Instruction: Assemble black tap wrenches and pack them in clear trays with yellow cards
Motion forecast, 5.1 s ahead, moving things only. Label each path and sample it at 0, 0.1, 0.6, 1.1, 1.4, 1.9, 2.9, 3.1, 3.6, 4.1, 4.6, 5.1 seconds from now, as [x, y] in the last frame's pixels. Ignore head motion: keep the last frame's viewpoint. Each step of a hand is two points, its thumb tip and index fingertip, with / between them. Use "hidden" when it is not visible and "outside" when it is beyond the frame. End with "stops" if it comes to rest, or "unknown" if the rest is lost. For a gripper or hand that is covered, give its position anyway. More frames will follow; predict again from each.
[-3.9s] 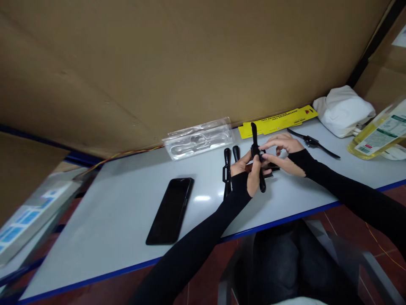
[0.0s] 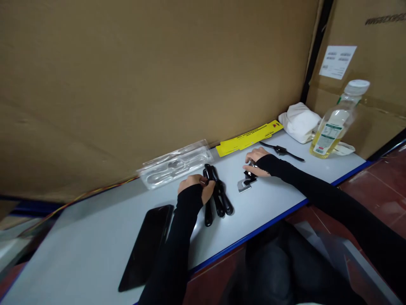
black two-handled wrench: [280, 151] [280, 151] [281, 149] [247, 148] [230, 167] [233, 168] stops
left hand: [211, 182]/[208, 186] [211, 182]/[208, 186] [214, 176]/[211, 181] [239, 168]/[238, 164] [238, 167]/[239, 173] [240, 167]/[239, 175] [243, 170]/[243, 175] stops
right hand: [244, 168]/[247, 165] [245, 167]/[249, 164] [275, 155]/[277, 147] [246, 147]/[250, 146] [235, 170]/[239, 158] [237, 168]/[238, 169] [241, 170]/[237, 168] [243, 168]/[242, 171] [245, 170]/[239, 167] [247, 168]/[246, 173] [247, 167]/[245, 174] [244, 169]/[238, 165]

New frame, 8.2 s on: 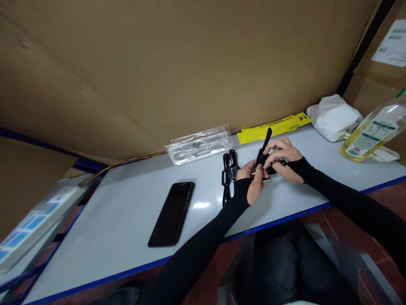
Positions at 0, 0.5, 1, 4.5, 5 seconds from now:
black two-handled wrench: [261, 158] [274, 155] [254, 148] [223, 176] [223, 176]
left hand: [267, 161]/[265, 167] [268, 162]/[268, 152] [249, 155]/[254, 158] unknown
right hand: [270, 162]/[264, 167] [269, 144]/[263, 150] [273, 138]/[273, 144] [273, 155]/[275, 155] [273, 155]/[275, 154]

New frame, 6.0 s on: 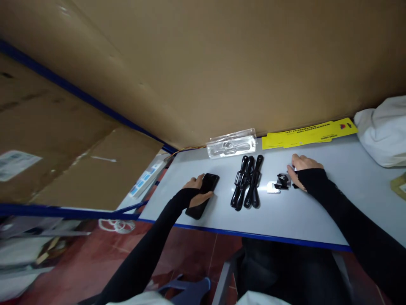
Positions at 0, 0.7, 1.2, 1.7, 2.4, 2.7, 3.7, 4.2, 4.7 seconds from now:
black smartphone: [202, 196] [203, 198] [201, 201] [216, 189] [243, 168] [248, 171] [252, 171] [249, 173] [239, 172]
left hand: [212, 192]/[204, 178] [210, 196]/[198, 182] [211, 196]/[198, 187] unknown
right hand: [290, 168]/[293, 167] [289, 166]/[297, 168] [290, 167]/[295, 168] [292, 168]/[296, 170] [291, 168]/[297, 169] [291, 167]/[296, 169] [251, 180]/[260, 154] [255, 183]/[257, 158] unknown

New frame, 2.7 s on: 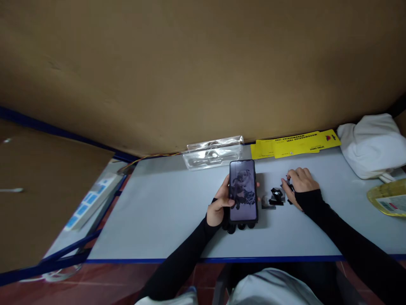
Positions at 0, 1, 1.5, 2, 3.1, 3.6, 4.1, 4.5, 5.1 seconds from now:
black smartphone: [243, 191] [247, 194] [244, 195] [233, 197] [225, 202] [220, 202] [191, 194] [187, 200] [180, 206]
left hand: [234, 201]/[240, 168] [235, 200]/[243, 171] [227, 204]/[238, 174] [215, 203]/[229, 173] [214, 205]/[219, 180] [209, 204]/[217, 180] [180, 200]/[189, 175] [178, 201]/[184, 182] [174, 196]/[171, 193]
right hand: [284, 179]/[288, 180] [249, 205]/[256, 172] [252, 204]/[252, 175] unknown

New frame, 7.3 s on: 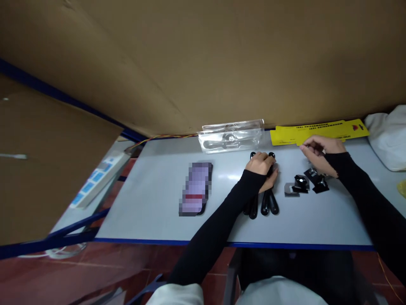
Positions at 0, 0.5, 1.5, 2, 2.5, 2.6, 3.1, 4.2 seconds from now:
black two-handled wrench: [250, 184] [250, 184] [252, 183] [251, 182] [242, 170] [240, 167] [264, 172] [289, 164]
left hand: [276, 170]/[276, 165] [268, 161]/[263, 154] [258, 164]/[248, 163] [249, 162]/[246, 166] unknown
right hand: [302, 151]/[305, 154] [307, 153]/[311, 159] [304, 158]/[307, 162] [305, 158]/[308, 162] [305, 160]/[307, 162] [305, 160]/[307, 163] [293, 169]/[296, 168] [317, 172]/[317, 162]

